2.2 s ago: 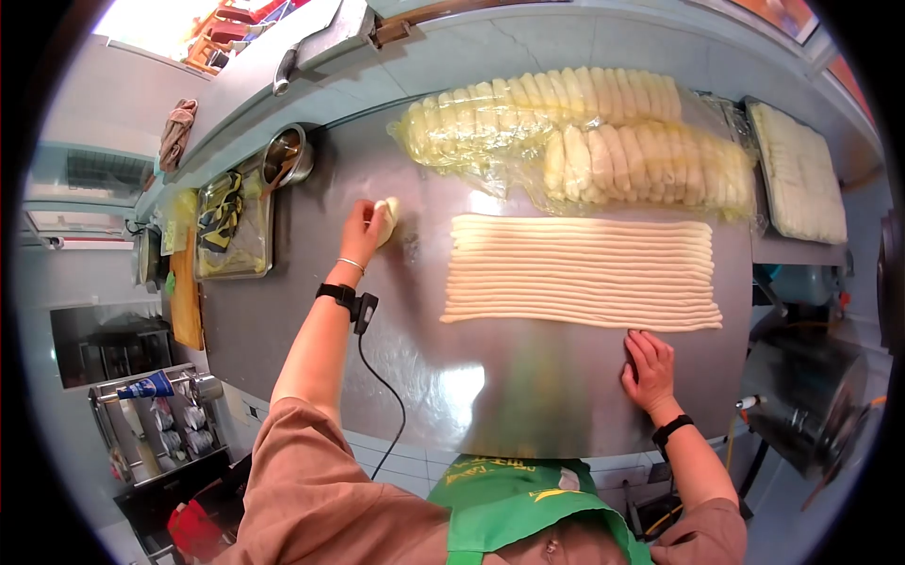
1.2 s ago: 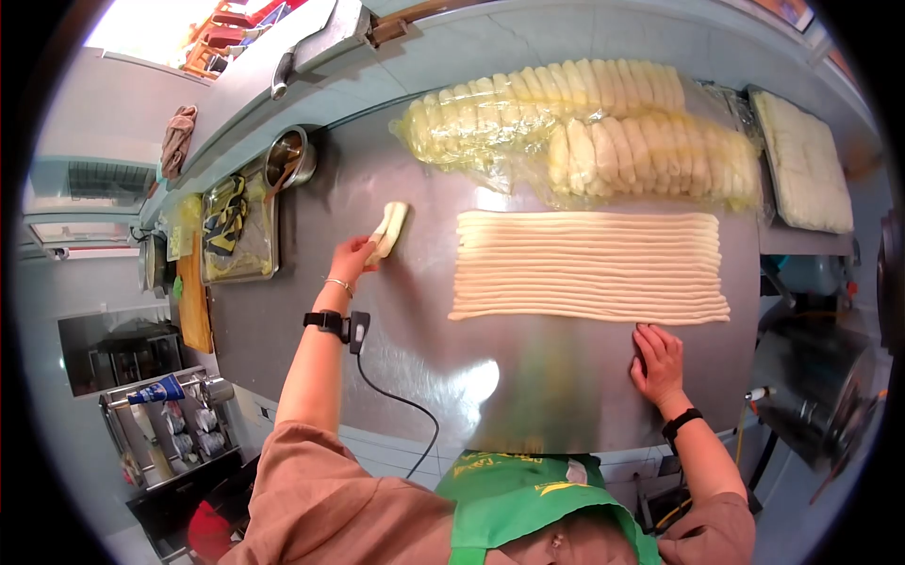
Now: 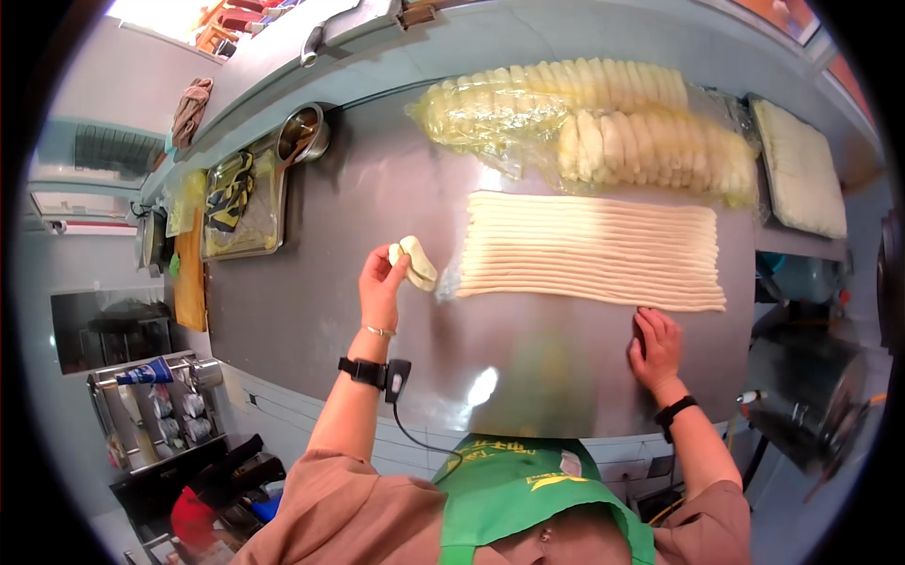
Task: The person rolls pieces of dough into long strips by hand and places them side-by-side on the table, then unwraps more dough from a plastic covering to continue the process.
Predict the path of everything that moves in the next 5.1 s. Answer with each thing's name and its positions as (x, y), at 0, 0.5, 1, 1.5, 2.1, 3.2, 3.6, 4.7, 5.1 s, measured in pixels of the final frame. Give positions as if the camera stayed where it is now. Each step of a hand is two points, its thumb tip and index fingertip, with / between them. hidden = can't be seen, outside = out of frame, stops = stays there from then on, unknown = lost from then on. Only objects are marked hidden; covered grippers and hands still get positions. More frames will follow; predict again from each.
dough piece: (400, 263) (405, 314) (579, 363) (609, 419) (611, 380) (613, 372) (624, 364) (603, 380) (595, 299)
dough piece: (420, 258) (451, 262) (447, 236) stops
left hand: (406, 255)/(400, 245) (376, 309)/(374, 297) (556, 363)/(555, 350) (599, 427)/(606, 404) (630, 380)/(635, 349) (631, 381)/(637, 348) (588, 359)/(590, 324) (475, 358)/(475, 356) (440, 297)/(434, 292)
right hand: (637, 338)/(638, 313) (442, 260)/(440, 255) (595, 382)/(597, 358) (584, 431)/(586, 408) (616, 382)/(627, 354) (632, 370)/(649, 343) (669, 362)/(687, 334) (723, 370)/(722, 367) (722, 322)/(725, 314)

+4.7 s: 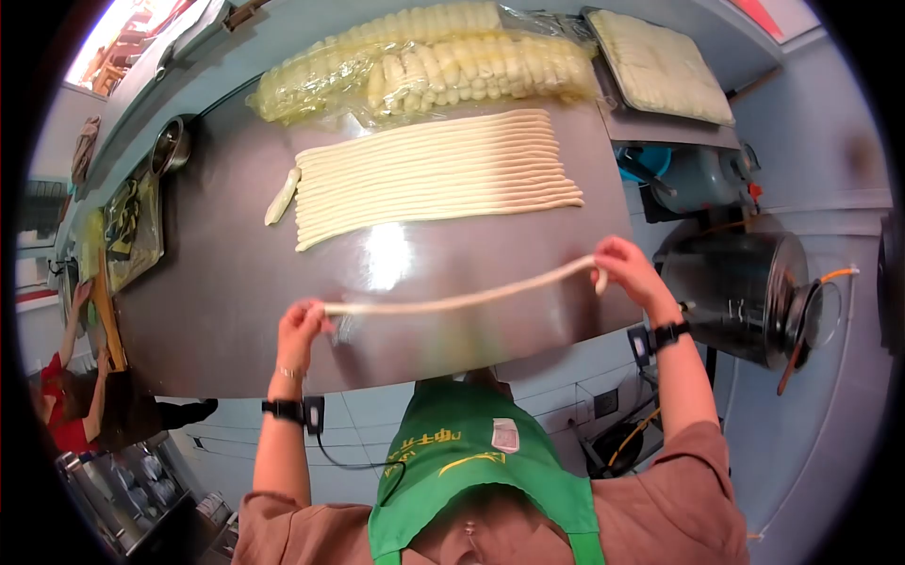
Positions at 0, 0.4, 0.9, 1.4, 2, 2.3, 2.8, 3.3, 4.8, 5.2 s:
dough piece: (460, 301) (438, 226) stops
dough piece: (281, 199) (281, 199) (281, 199) (281, 199) (411, 263) (446, 306) (462, 308) (481, 295) (506, 293) (495, 286)
left hand: (319, 304)/(321, 303) (289, 260)/(285, 257) (372, 231)/(382, 232) (276, 237)/(267, 235) (403, 285)/(397, 267) (423, 321)/(422, 299) (461, 314)/(448, 283) (479, 275)/(468, 241) (466, 299)/(457, 259) (406, 284)/(389, 247)
right hand: (596, 256)/(595, 254) (589, 216)/(590, 207) (515, 245)/(507, 239) (490, 262)/(475, 237) (493, 259)/(478, 237) (422, 282)/(414, 260) (426, 288)/(423, 251) (478, 285)/(482, 250) (573, 251)/(599, 223) (583, 236)/(602, 210)

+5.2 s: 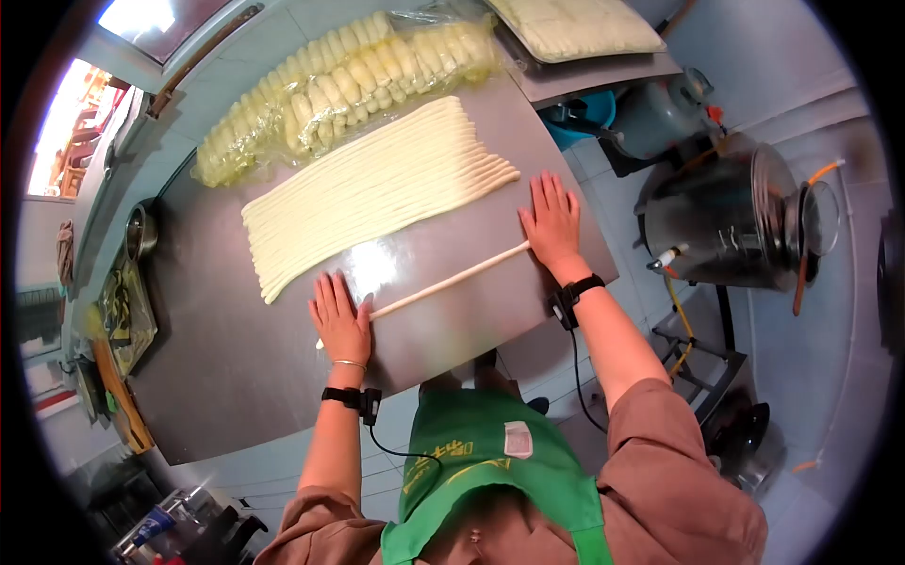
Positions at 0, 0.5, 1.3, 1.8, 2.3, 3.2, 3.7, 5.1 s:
dough piece: (447, 282) (420, 286) (382, 246) (382, 243) (375, 242) (383, 244) stops
left hand: (362, 303)/(336, 272) (311, 323)/(283, 300) (266, 297)/(265, 295) (277, 280)/(289, 278) (316, 247)/(332, 247) (253, 301)/(250, 307) (255, 298)/(253, 303) (458, 313)/(422, 305)
right hand: (524, 207)/(536, 175) (522, 211)/(526, 181) (510, 178)/(513, 176) (488, 204)/(487, 201) (419, 243)/(404, 235) (501, 233)/(499, 233) (500, 246)/(502, 240) (615, 245)/(610, 241)

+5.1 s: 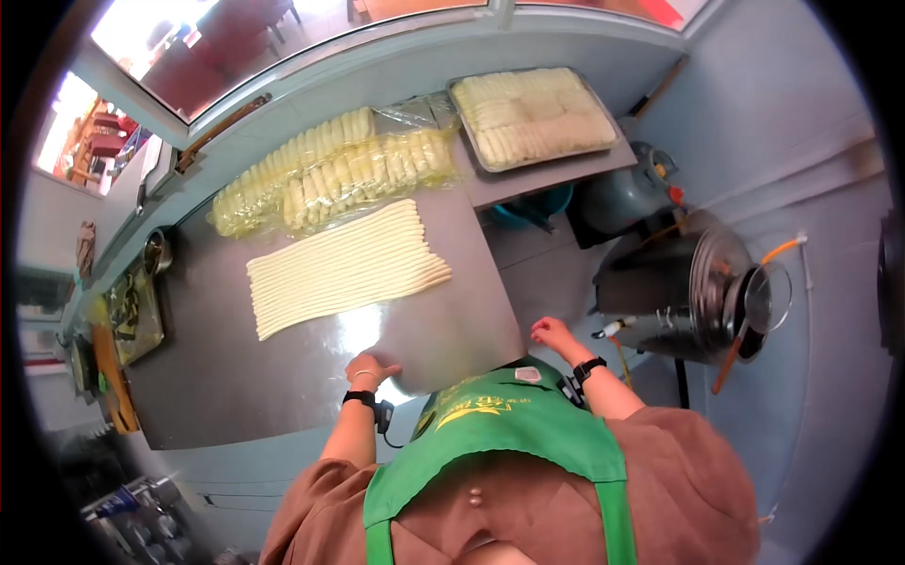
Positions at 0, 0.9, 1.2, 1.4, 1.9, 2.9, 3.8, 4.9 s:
yellowish plastic wrap: (301, 167) (301, 167) (301, 167) (301, 167) (308, 180) (317, 187) (297, 206) (297, 206)
left hand: (399, 367)/(375, 356) (473, 347)/(445, 345) (479, 348)/(460, 353) (479, 352)/(460, 358) (465, 351)/(457, 360) (323, 197)/(320, 197) (340, 119)/(333, 116) (337, 116)/(332, 113)
right hand: (532, 328)/(530, 324) (537, 242)/(536, 243) (509, 237)/(505, 239) (482, 203)/(477, 206) (393, 111)/(391, 106) (374, 125)/(372, 130) (354, 116)/(359, 117) (347, 113)/(345, 123)

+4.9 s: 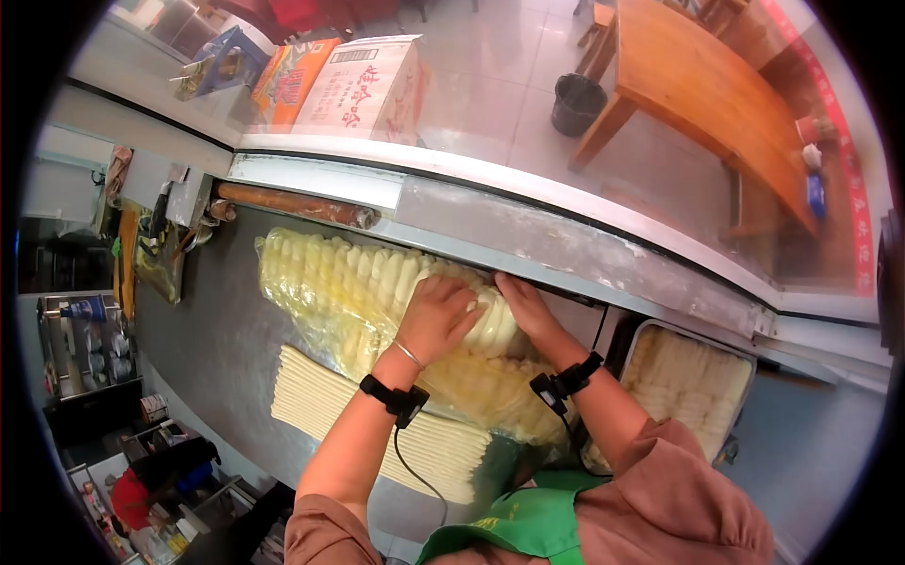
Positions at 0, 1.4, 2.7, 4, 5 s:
large bunch of dough pieces: (485, 316) (483, 326) (433, 337) (233, 291) (233, 291)
small bunch of dough pieces: (431, 280) (431, 280) (431, 280) (435, 277) (437, 297)
left hand: (476, 308)/(473, 294) (456, 342)/(464, 323) (373, 400)/(354, 332) (403, 277)/(400, 261) (431, 319)/(413, 271)
right hand: (498, 274)/(488, 273) (483, 285)/(465, 289) (392, 359)/(376, 313) (441, 255)/(442, 253) (433, 269)/(425, 270)

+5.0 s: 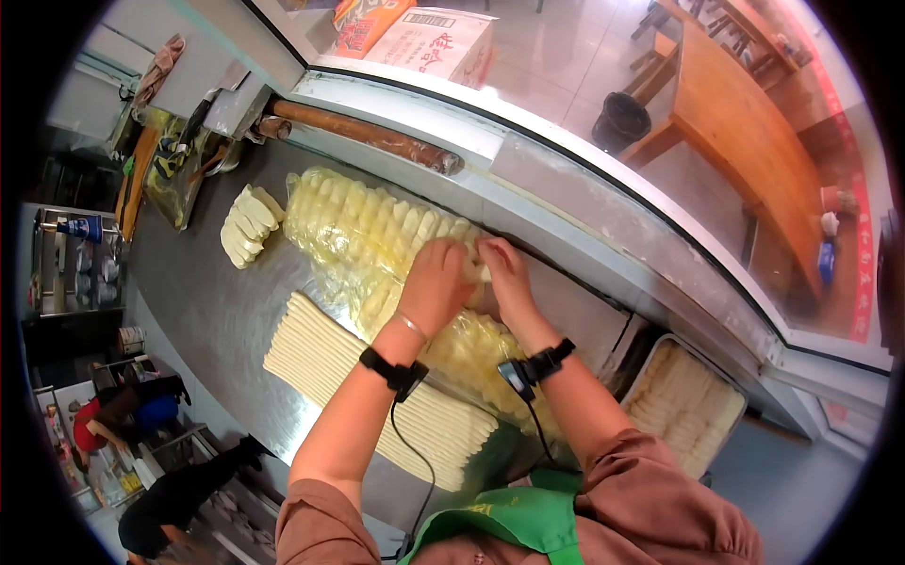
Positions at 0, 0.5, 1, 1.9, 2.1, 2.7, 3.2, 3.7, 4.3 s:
yellowish plastic wrap: (379, 271) (379, 271) (379, 271) (379, 271) (379, 271) (408, 271) (388, 256) (385, 247) (386, 243)
small bunch of dough pieces: (472, 271) (473, 285) (447, 285) (230, 274) stops
left hand: (470, 290)/(466, 235) (465, 305)/(459, 245) (442, 314)/(417, 253) (267, 340)/(254, 338) (275, 388)/(259, 386) (303, 413)/(285, 410) stops
right hand: (483, 239)/(473, 240) (490, 251)/(477, 258) (410, 310)/(405, 284) (342, 334)/(330, 314) (472, 307)/(464, 291) (561, 331)/(560, 315) (461, 276)/(461, 256) (470, 237)/(456, 215) (442, 234)/(428, 208)

